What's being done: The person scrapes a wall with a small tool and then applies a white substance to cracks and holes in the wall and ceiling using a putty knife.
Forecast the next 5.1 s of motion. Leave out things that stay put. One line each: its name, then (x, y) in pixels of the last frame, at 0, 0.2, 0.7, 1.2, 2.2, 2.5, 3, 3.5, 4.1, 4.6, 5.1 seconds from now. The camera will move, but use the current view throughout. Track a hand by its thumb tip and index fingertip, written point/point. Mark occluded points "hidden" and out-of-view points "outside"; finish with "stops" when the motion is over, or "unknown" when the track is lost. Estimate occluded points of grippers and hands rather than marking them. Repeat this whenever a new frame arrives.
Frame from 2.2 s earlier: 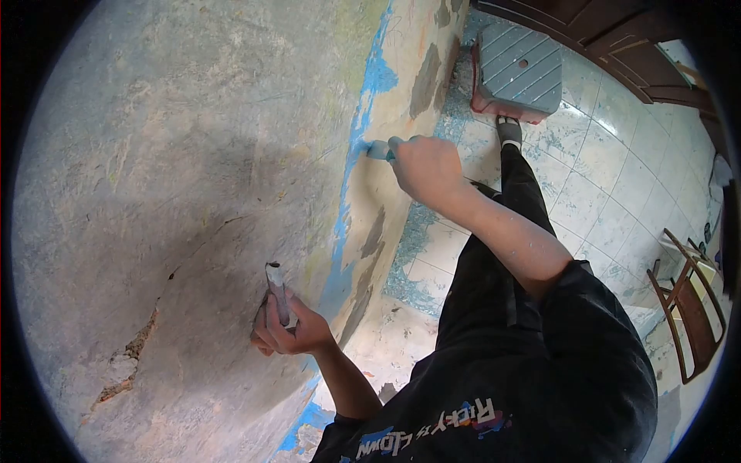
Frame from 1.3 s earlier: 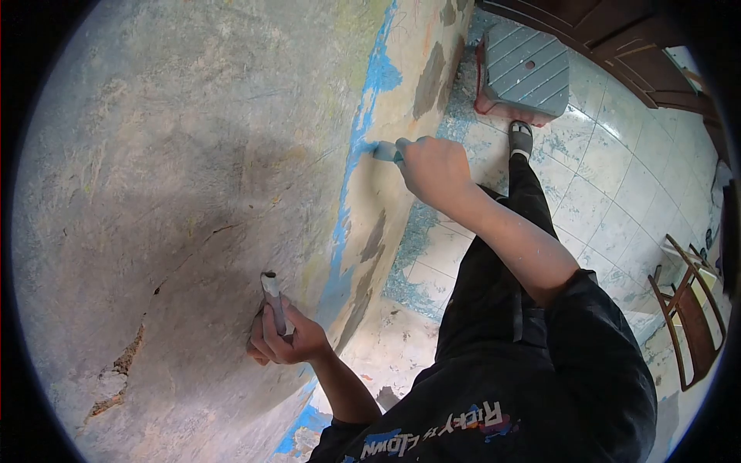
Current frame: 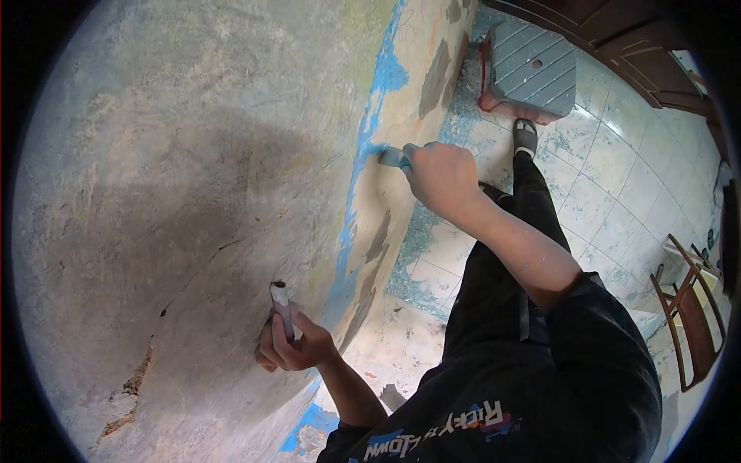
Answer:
teal-handled putty knife: (403, 160) (400, 154) (403, 154) (404, 153) (409, 150) (413, 148) (411, 153) (406, 159) (409, 156) stops

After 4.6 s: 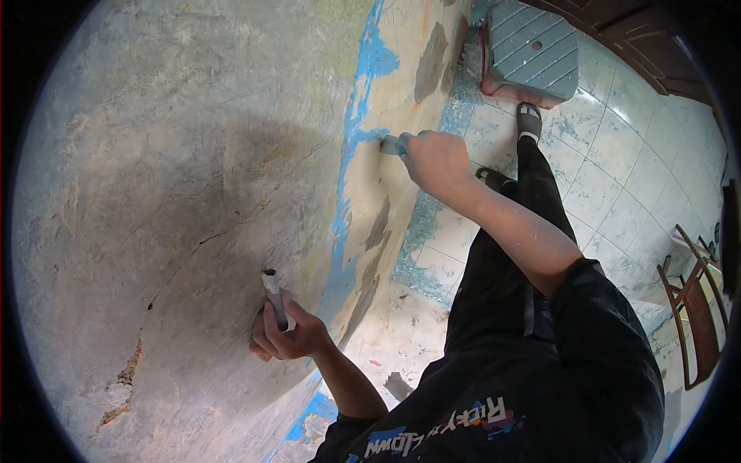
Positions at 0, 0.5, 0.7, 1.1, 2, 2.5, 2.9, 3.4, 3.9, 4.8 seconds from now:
teal-handled putty knife: (401, 147) (404, 142) (402, 141) (402, 144) (403, 140) (406, 139) (408, 142) (414, 141) stops

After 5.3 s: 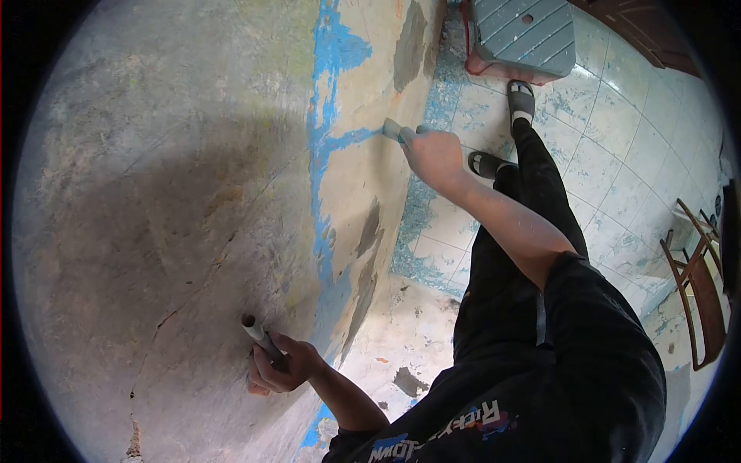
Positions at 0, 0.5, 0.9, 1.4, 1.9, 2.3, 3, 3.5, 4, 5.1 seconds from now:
teal-handled putty knife: (402, 135) (401, 135) (404, 134) (407, 129) (422, 139) (416, 132) (408, 132) (410, 139) (405, 124) (401, 179)
metal scraper with tubular handle: (263, 340) (264, 339) (262, 339) (264, 341) (265, 341) (266, 341) (266, 339) (265, 336) (267, 334) (269, 363)
left hand: (268, 331)/(255, 347) (266, 334)/(256, 346) (266, 333)/(256, 345) (266, 333)/(256, 346) (266, 333)/(255, 345) (265, 334)/(255, 345) (267, 335)/(258, 344) (270, 332)/(258, 341) (268, 333)/(257, 340) (271, 360)/(259, 368)
right hand: (406, 146)/(412, 143) (406, 145)/(411, 141) (416, 144)/(411, 136) (411, 136)/(416, 133) (426, 152)/(432, 136) (418, 133)/(418, 136) (409, 137)/(405, 141) (414, 137)/(412, 140) (406, 126)/(405, 130) (400, 187)/(398, 176)

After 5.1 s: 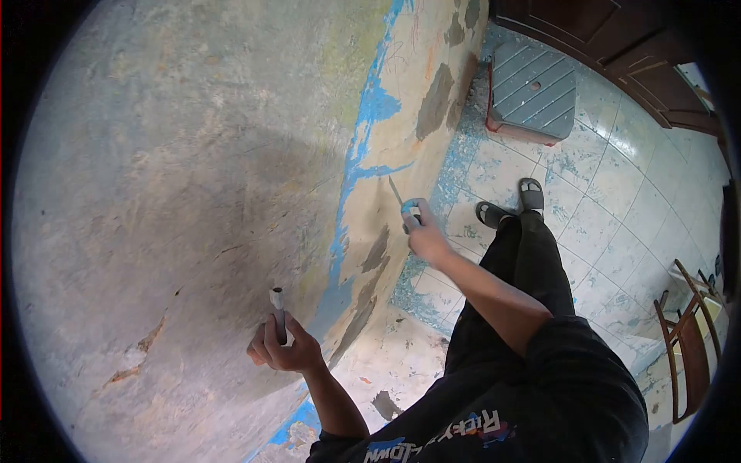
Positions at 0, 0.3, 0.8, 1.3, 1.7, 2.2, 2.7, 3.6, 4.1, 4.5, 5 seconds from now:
teal-handled putty knife: (406, 208) (379, 212) (374, 213) (380, 191) (375, 209) (386, 175) (380, 202) (389, 178) (376, 212) (384, 193) (381, 197)
metal scraper with tubular handle: (279, 316) (250, 324) (250, 320) stops
left hand: (281, 315)/(271, 317) (249, 323)/(243, 328) (246, 321)/(243, 324) (247, 318)/(244, 320) (244, 312)/(247, 316) (246, 315)/(240, 318) stops
right hand: (404, 214)/(405, 206) (383, 218)/(383, 203) (378, 218)/(377, 204) (381, 206)/(380, 193) (383, 211)/(382, 195) (388, 191)/(386, 175) (384, 211)/(383, 196) (389, 191)/(388, 176) (379, 225)/(378, 211) (384, 204)/(382, 193) (383, 204)/(382, 196)

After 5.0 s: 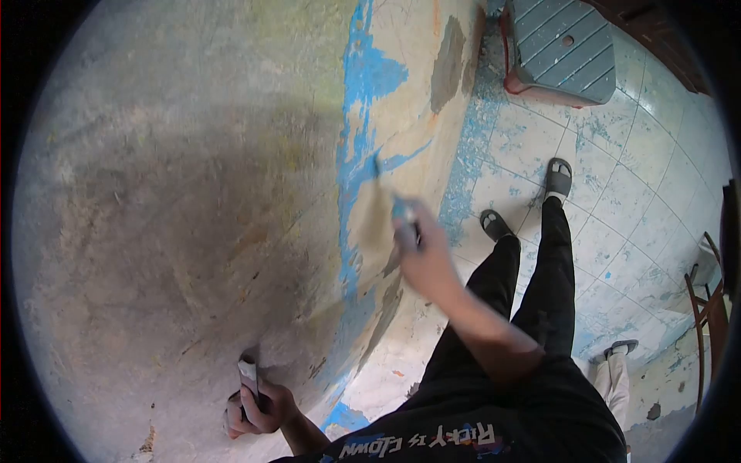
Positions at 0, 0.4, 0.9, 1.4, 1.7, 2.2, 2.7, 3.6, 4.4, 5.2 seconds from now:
teal-handled putty knife: (397, 206) (398, 196) (409, 179) (408, 176) (407, 186) (415, 176) (407, 192) (408, 188) (409, 183) (403, 188)
right hand: (401, 216)/(398, 204) (392, 208)/(386, 206) (403, 194)/(400, 195) (410, 182)/(406, 183) (406, 196)/(403, 197) (411, 188)/(409, 186) (409, 199)/(404, 200) (406, 195)/(401, 190) (405, 189)/(403, 183) (399, 197)/(397, 192)

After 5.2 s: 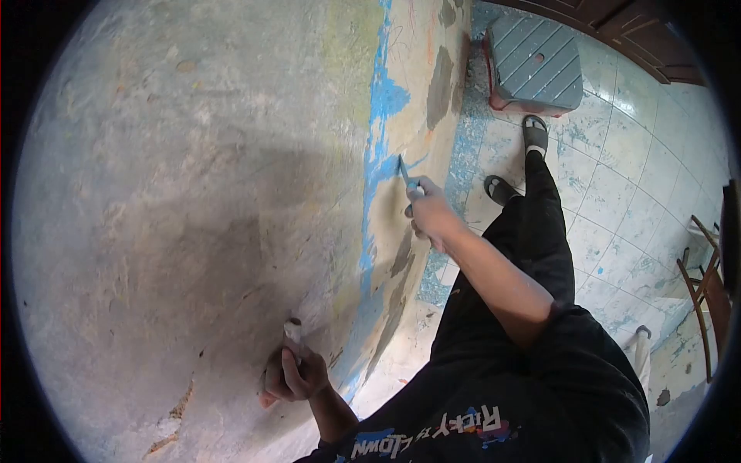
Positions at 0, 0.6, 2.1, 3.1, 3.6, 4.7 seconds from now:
teal-handled putty knife: (411, 184) (452, 154) (398, 172) (398, 201) (262, 356) (164, 438)
metal scraper with tubular handle: (292, 341) (294, 348) (290, 417) (287, 403) (279, 407) (260, 410)
left hand: (294, 342)/(283, 351) (288, 345)/(290, 354) (298, 411)/(288, 422) (301, 403)/(288, 410) (292, 407)/(278, 414) (272, 408)/(257, 416)
right hand: (409, 191)/(406, 188) (446, 160)/(443, 157) (405, 179)/(403, 165) (404, 205)/(400, 190) (278, 371)/(275, 353) (175, 458)/(171, 427)

